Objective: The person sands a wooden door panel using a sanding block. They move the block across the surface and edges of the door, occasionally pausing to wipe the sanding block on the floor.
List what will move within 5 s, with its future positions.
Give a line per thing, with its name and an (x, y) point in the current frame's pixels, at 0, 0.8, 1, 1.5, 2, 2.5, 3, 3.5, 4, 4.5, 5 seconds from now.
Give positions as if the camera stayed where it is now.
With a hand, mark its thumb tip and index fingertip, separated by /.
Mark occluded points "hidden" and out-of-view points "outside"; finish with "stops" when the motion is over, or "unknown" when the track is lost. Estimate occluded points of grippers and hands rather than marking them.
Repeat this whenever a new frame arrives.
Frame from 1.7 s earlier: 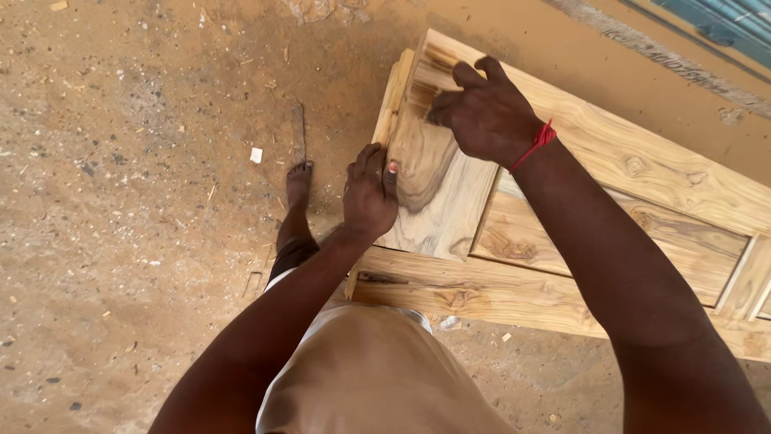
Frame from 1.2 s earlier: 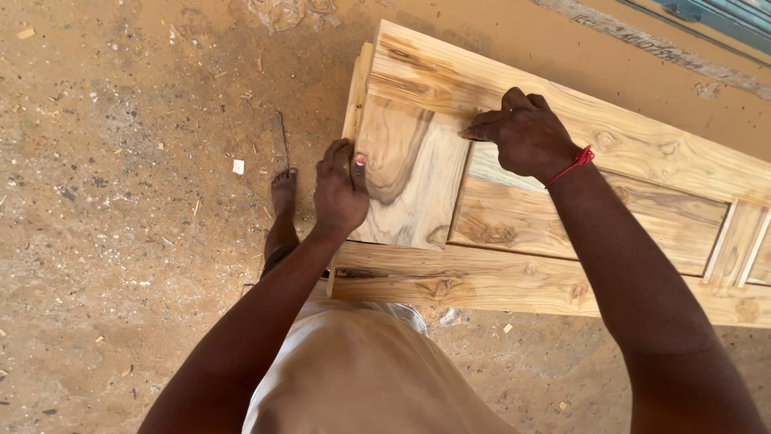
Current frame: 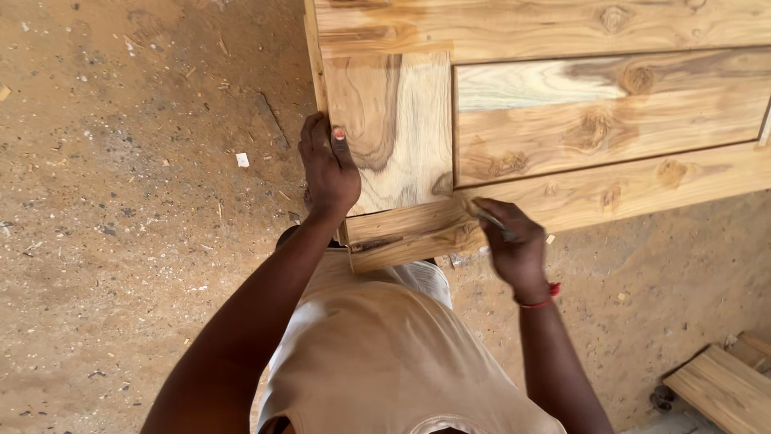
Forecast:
small metal putty scraper with brown filler on its tip: (487, 217) (437, 213) (441, 234) (456, 219) (390, 229) (384, 234) (428, 223) (389, 225) (384, 213) (415, 223) (456, 222)
right hand: (483, 220)/(480, 202) (445, 235)/(429, 209) (452, 240)/(429, 228) (465, 232)/(453, 213) (404, 246)/(381, 228) (388, 243)/(371, 223) (430, 223)/(426, 204) (404, 250)/(386, 223) (405, 232)/(377, 216) (438, 239)/(411, 221) (469, 237)/(440, 215)

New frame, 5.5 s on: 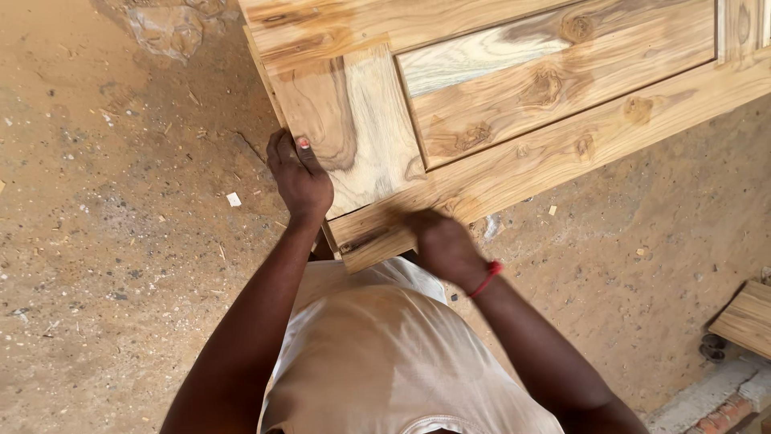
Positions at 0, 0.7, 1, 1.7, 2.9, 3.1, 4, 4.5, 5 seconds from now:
small metal putty scraper with brown filler on its tip: (407, 217) (483, 149) (475, 135) (483, 141) outside outside outside outside outside
left hand: (305, 138)/(290, 129) (311, 141)/(301, 134) (311, 145)/(301, 139) (307, 144)/(300, 140) (308, 134)/(305, 145) (306, 131)/(303, 141) (301, 124)/(300, 134) stops
right hand: (431, 233)/(405, 214) (501, 162)/(472, 159) (499, 140)/(470, 139) (504, 154)/(477, 149) (558, 16)/(546, 6) outside outside outside outside

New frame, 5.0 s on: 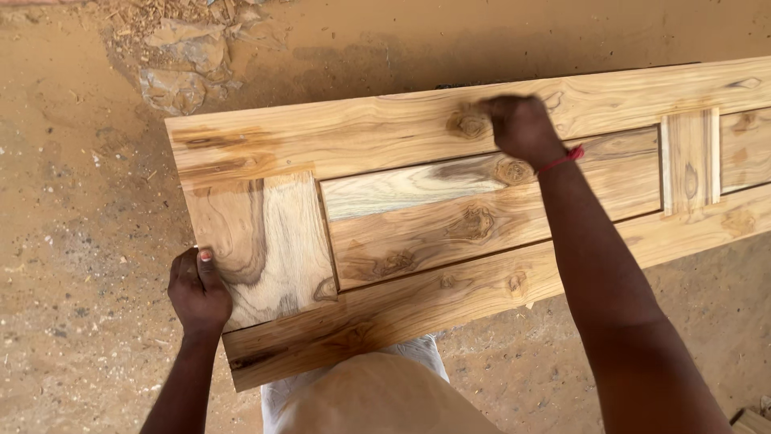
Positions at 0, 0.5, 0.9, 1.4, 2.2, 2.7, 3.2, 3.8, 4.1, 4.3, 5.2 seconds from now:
small metal putty scraper with brown filler on its tip: (481, 111) (484, 137) (481, 124) (587, 181) (554, 254) (542, 230) (459, 206) (364, 224) (344, 230) (361, 229) (436, 212)
left hand: (203, 251)/(208, 249) (205, 251)/(211, 254) (204, 253)/(210, 255) (209, 252)/(212, 253) (226, 254)/(227, 259) (213, 254)/(218, 259) (211, 252)/(220, 262) (216, 250)/(223, 250) (217, 247)/(219, 250) (215, 247)/(216, 250) (209, 244)/(219, 261)
right hand: (489, 118)/(472, 114) (499, 135)/(479, 130) (495, 130)/(477, 122) (584, 184)/(583, 168) (556, 258)/(550, 240) (537, 233)/(533, 218) (468, 220)/(446, 206) (374, 242)/(359, 224) (356, 247)/(337, 226) (370, 240)/(346, 224) (461, 207)/(433, 215)

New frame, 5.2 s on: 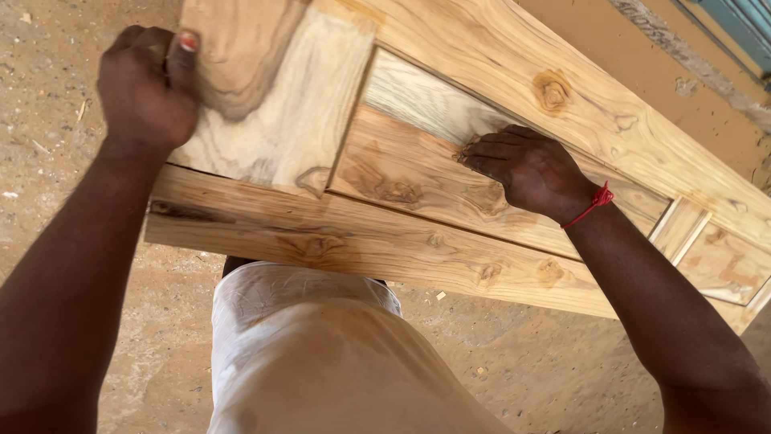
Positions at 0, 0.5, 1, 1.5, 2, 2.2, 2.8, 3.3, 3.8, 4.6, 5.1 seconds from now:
small metal putty scraper with brown filler on its tip: (472, 158) (540, 172) (490, 143) (516, 185) (519, 273) (556, 289) (608, 310) (598, 317) (688, 243) (663, 183) (663, 192)
left hand: (177, 43)/(177, 77) (188, 55)/(184, 94) (188, 55)/(189, 75) (183, 44)/(188, 59) (190, 75)/(185, 89) (218, 100)/(215, 103) (501, 199)/(510, 187) (641, 231)/(624, 232) (613, 224)/(619, 215) (601, 225)/(610, 211) (599, 227)/(613, 210)
right hand: (501, 166)/(468, 160) (538, 181)/(529, 162) (506, 158)/(482, 135) (532, 202)/(501, 183) (510, 275)/(515, 259) (549, 290)/(551, 274) (604, 311)/(607, 298) (600, 322)/(596, 306) (682, 251)/(690, 238) (664, 199)/(661, 178) (664, 207)/(656, 182)

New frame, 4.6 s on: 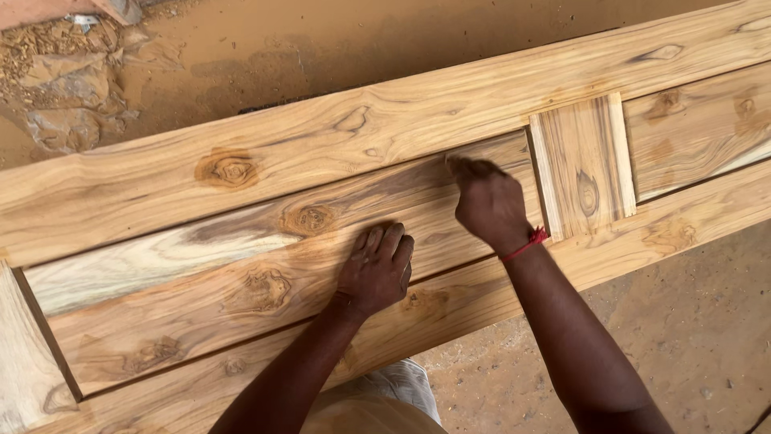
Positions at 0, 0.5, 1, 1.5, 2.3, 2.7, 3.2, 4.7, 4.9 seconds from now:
small metal putty scraper with brown filler on its tip: (460, 168) (446, 186) (364, 168) (334, 173) (344, 139) (334, 152) (309, 155) (399, 155) (418, 144)
left hand: (406, 262)/(405, 242) (405, 265)/(404, 240) (402, 263)/(400, 246) (396, 265)/(403, 238) (398, 265)/(401, 244) (398, 262)/(405, 242) (386, 262)/(384, 251) (397, 272)/(397, 254) (397, 271)/(398, 253)
right hand: (477, 182)/(453, 164) (462, 201)/(428, 182) (385, 181)/(355, 174) (357, 194)/(330, 174) (363, 154)/(331, 145) (352, 176)/(322, 158) (331, 166)/(299, 164) (398, 147)/(397, 134) (416, 141)/(411, 129)

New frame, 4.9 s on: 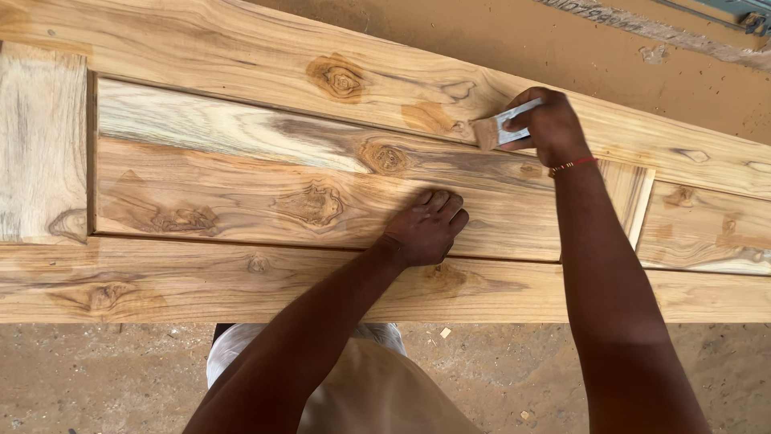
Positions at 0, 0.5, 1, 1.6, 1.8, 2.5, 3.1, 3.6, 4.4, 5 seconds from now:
small metal putty scraper with brown filler on its tip: (506, 125) (474, 139) (477, 132) (497, 132) (525, 126) (549, 278) (345, 270) (280, 282) (240, 316) (269, 344)
left hand: (448, 233)/(456, 217) (448, 234)/(455, 216) (447, 232)/(456, 215) (446, 232)/(454, 214) (444, 228)/(450, 212) (449, 230)/(451, 212) (180, 218)/(169, 190) (168, 261)/(178, 242) (85, 365)/(102, 339) outside
right hand: (507, 122)/(505, 109) (495, 151)/(471, 138) (507, 139)/(469, 133) (521, 145)/(490, 135) (537, 142)/(519, 126) (544, 268)/(550, 254) (351, 276)/(353, 250) (282, 286)/(284, 262) (242, 322)/(246, 292) (271, 351)/(277, 324)

